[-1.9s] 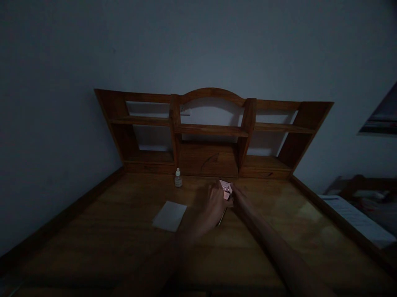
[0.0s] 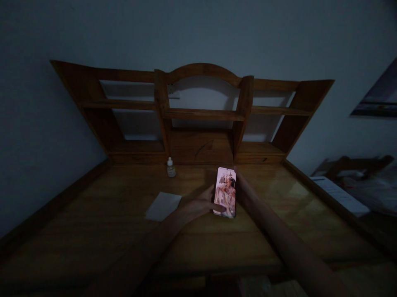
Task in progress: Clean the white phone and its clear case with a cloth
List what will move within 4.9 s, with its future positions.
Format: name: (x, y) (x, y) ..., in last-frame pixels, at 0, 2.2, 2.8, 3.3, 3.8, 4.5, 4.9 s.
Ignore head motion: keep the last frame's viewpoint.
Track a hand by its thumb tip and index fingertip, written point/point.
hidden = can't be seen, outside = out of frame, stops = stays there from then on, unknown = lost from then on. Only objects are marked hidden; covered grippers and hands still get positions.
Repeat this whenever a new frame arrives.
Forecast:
white smartphone: (225, 192) (212, 192) (213, 192) (211, 183) (211, 186) (218, 192) (220, 197)
clear phone case: (225, 193) (212, 193) (213, 192) (211, 184) (211, 187) (218, 193) (220, 198)
right hand: (233, 169)/(223, 174) (224, 175)/(217, 175) (226, 170)/(218, 175) (232, 168)/(220, 171) (236, 167)/(225, 171) (231, 167)/(222, 176) (229, 170)/(226, 182)

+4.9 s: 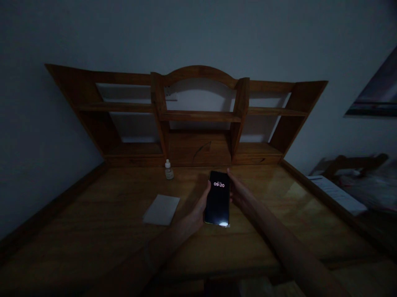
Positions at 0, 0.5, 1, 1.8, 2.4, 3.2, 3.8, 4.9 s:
white smartphone: (218, 199) (219, 199) (214, 191) (210, 187) (208, 190) (208, 189) (209, 188) (212, 197)
clear phone case: (218, 200) (219, 200) (214, 191) (210, 188) (208, 191) (208, 189) (208, 190) (211, 198)
left hand: (211, 181)/(221, 189) (212, 182)/(225, 192) (204, 178)/(216, 181) (194, 168)/(200, 174) (191, 172)/(197, 176) (191, 172)/(196, 177) (193, 171)/(198, 174) (198, 171)/(201, 179)

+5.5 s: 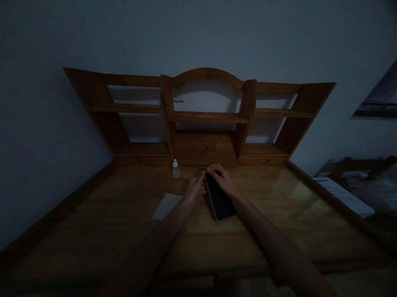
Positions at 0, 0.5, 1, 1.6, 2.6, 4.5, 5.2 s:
white smartphone: (219, 196) (220, 195) (222, 193) (241, 198) (234, 202) stops
clear phone case: (218, 197) (215, 202) (215, 202) (209, 204) (214, 206) (197, 206) (197, 206)
white cloth: (167, 205) (167, 205) (167, 205) (167, 205) (167, 205) hidden (179, 184)
left hand: (207, 171)/(208, 180) (204, 176)/(207, 181) (206, 175)/(209, 181) (205, 173)/(211, 181) (208, 181)/(204, 190) unknown
right hand: (210, 170)/(208, 173) (208, 171)/(208, 171) (217, 173)/(214, 167) (234, 174)/(233, 175) (227, 182)/(225, 181) (170, 159)/(175, 156) (172, 159)/(174, 164)

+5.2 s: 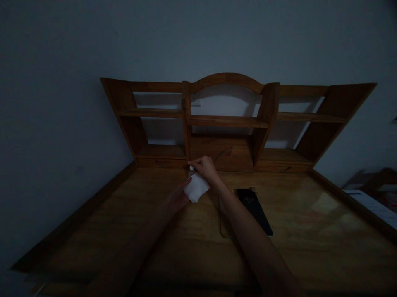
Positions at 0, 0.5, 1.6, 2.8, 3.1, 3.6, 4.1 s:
white dropper cap: (192, 167) (192, 164) (203, 161) (207, 163) (208, 163) (207, 161) (203, 148)
right hand: (189, 162)/(190, 167) (190, 159)/(189, 163) (200, 155)/(201, 161) (204, 158)/(207, 164) (204, 158)/(206, 162) (205, 156)/(209, 163) (205, 140)/(203, 148)

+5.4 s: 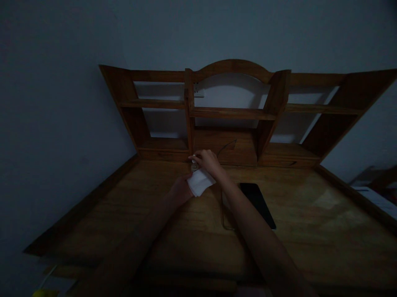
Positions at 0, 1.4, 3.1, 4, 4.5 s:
clear phone case: (228, 210) (228, 210) (236, 206) (235, 201) (236, 197)
white cloth: (200, 182) hidden (246, 180) (249, 177) (250, 178)
right hand: (190, 157)/(192, 159) (223, 147)/(225, 153) (250, 172)/(247, 177) (253, 171)/(248, 172) (254, 170)/(251, 172)

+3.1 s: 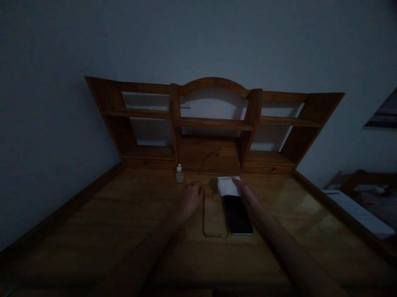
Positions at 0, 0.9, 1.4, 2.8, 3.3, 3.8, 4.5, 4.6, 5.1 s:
clear phone case: (215, 212) (213, 207) (213, 202) (212, 195) (210, 192) (209, 191) stops
white cloth: (229, 186) (232, 184) (232, 184) (215, 181) (208, 187) (206, 193) (207, 199) (207, 199) (211, 194)
left hand: (205, 188)/(204, 185) (209, 186)/(209, 179) (213, 189)/(216, 187) (208, 178)/(220, 179) (201, 174)/(210, 169) (199, 175)/(208, 171) (198, 176)/(202, 172) (198, 176)/(203, 171) (201, 175)/(206, 170)
right hand: (232, 179)/(230, 183) (235, 178)/(231, 179) (235, 176)/(233, 179) (216, 195)/(211, 179) (212, 201)/(203, 187) (212, 206)/(200, 198) (214, 210)/(204, 210) (216, 210)/(204, 209) (219, 204)/(212, 205)

